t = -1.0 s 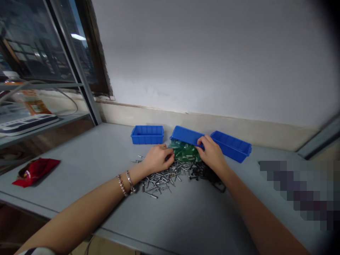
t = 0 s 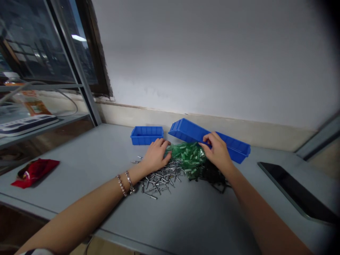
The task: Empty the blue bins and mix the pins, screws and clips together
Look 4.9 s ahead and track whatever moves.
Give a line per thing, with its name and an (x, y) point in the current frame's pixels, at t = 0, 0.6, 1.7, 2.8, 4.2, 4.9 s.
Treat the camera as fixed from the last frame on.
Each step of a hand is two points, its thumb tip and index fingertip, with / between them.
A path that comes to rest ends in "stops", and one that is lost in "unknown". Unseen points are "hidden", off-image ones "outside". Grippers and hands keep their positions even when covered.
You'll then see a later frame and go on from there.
pile of silver pins: (160, 178) (160, 178) (160, 178) (160, 178) (164, 174) (166, 172)
pile of black screws: (212, 175) (212, 175) (212, 175) (212, 175) (205, 172) (208, 174)
left hand: (171, 152)/(171, 146) (174, 156)/(177, 145) (175, 156)/(177, 148) (149, 141)/(147, 140) (179, 171)/(169, 174) (171, 180)/(160, 183)
right hand: (201, 142)/(203, 143) (195, 130)/(195, 128) (291, 166)/(285, 165) (236, 156)/(240, 149) (197, 166)/(195, 157) (205, 162)/(203, 155)

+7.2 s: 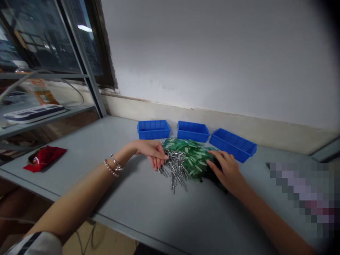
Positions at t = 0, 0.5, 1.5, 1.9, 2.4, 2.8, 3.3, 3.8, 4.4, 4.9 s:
pile of silver pins: (173, 166) (176, 168) (174, 177) (174, 179) (173, 170) (173, 170) (173, 170) (175, 173) stops
left hand: (171, 160)/(163, 166) (179, 164)/(174, 165) (187, 183)/(195, 160) (189, 169)/(192, 156) (182, 151)/(182, 155) (177, 143)/(175, 152) (167, 130)/(166, 139) (182, 160)/(184, 148) (184, 165)/(188, 153) (183, 164)/(187, 154)
right hand: (209, 159)/(208, 153) (205, 162)/(204, 154) (219, 158)/(215, 153) (209, 162)/(206, 160) (203, 165)/(206, 172) (188, 179)/(182, 164) (199, 168)/(195, 165) (191, 174)/(187, 167) (198, 170)/(195, 167) (195, 175)/(189, 170)

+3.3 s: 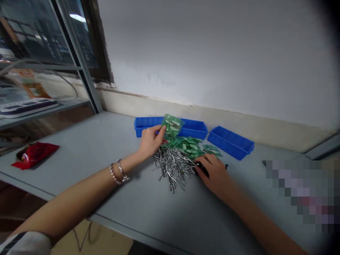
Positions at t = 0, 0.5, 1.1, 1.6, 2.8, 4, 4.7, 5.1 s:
pile of silver pins: (173, 165) (174, 172) (176, 173) (176, 173) (176, 174) (176, 173) (175, 173) (176, 169)
pile of black screws: (205, 168) (207, 170) (205, 169) (206, 169) (206, 169) (206, 170) (205, 168) (217, 173)
left hand: (166, 127)/(165, 136) (181, 158)/(183, 146) (183, 162)/(187, 151) (182, 162)/(187, 152) (179, 161)/(186, 153) stops
right hand: (198, 166)/(194, 163) (190, 172)/(186, 165) (197, 168)/(194, 164) (194, 172)/(188, 168) (192, 172)/(188, 168) (194, 174)/(188, 164) (195, 170)/(189, 164) (180, 184)/(177, 180)

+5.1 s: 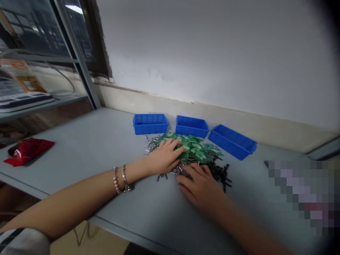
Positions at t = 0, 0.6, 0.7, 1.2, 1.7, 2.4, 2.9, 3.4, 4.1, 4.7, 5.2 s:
pile of silver pins: (175, 169) (179, 166) (180, 167) (185, 172) (189, 172) (188, 173) (182, 170) (182, 171) (177, 164) stops
pile of black screws: (218, 174) (218, 174) (221, 171) (206, 172) (209, 172) (208, 171) (220, 172) (220, 173) (209, 173) (209, 173) (208, 170)
left hand: (178, 159)/(185, 153) (179, 160)/(185, 153) (179, 160)/(185, 153) (179, 160)/(185, 153) (179, 160)/(185, 153) (179, 160)/(185, 153) (179, 159)/(185, 153) (179, 160)/(185, 154) (180, 155)/(182, 150) (170, 133)/(171, 137) (163, 124)/(163, 129)
right hand: (179, 184)/(177, 180) (181, 181)/(178, 180) (191, 173)/(188, 174) (198, 170)/(195, 166) (201, 168)/(198, 167) (199, 168)/(197, 166) (182, 188)/(179, 185) (182, 189)/(178, 180) (211, 160)/(207, 159) (218, 160)/(217, 158) (200, 166)/(196, 160)

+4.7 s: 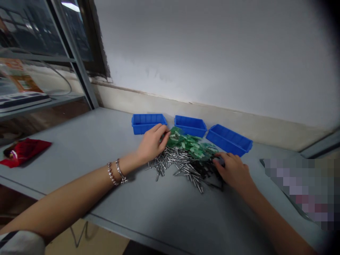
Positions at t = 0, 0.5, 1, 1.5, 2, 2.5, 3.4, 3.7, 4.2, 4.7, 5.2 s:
pile of silver pins: (176, 164) (176, 164) (177, 168) (175, 167) (180, 170) stops
left hand: (169, 133)/(169, 137) (161, 124)/(161, 129) (178, 159)/(181, 148) (169, 136)/(167, 131) (180, 144)/(176, 136) (173, 140)/(171, 132) (174, 160)/(173, 141) (175, 166)/(180, 155) (173, 174)/(176, 165) (173, 169)/(173, 170) (173, 158)/(175, 158)
right hand: (215, 158)/(215, 156) (199, 165)/(194, 159) (186, 177)/(180, 165) (211, 153)/(208, 149) (198, 155)/(198, 150) (225, 156)/(227, 160) (201, 162)/(203, 163) (199, 164)/(200, 165) (199, 165)/(198, 165) (199, 165)/(198, 165) (208, 157)/(206, 149)

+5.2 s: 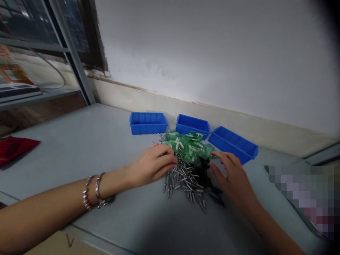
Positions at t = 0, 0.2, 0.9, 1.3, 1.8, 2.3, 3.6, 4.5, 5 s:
left hand: (174, 165)/(177, 164) (174, 164)/(177, 163) (173, 163)/(180, 161) (174, 183)/(179, 174) (172, 170)/(178, 172) (171, 172)/(179, 168) (171, 167)/(178, 169) (171, 171)/(175, 172) (171, 171)/(175, 172)
right hand: (212, 163)/(209, 154) (205, 166)/(203, 157) (207, 167)/(203, 157) (207, 167)/(202, 157) (206, 167)/(202, 157) (207, 167)/(202, 157) (198, 179)/(196, 181) (213, 165)/(211, 165) (203, 171)/(200, 173)

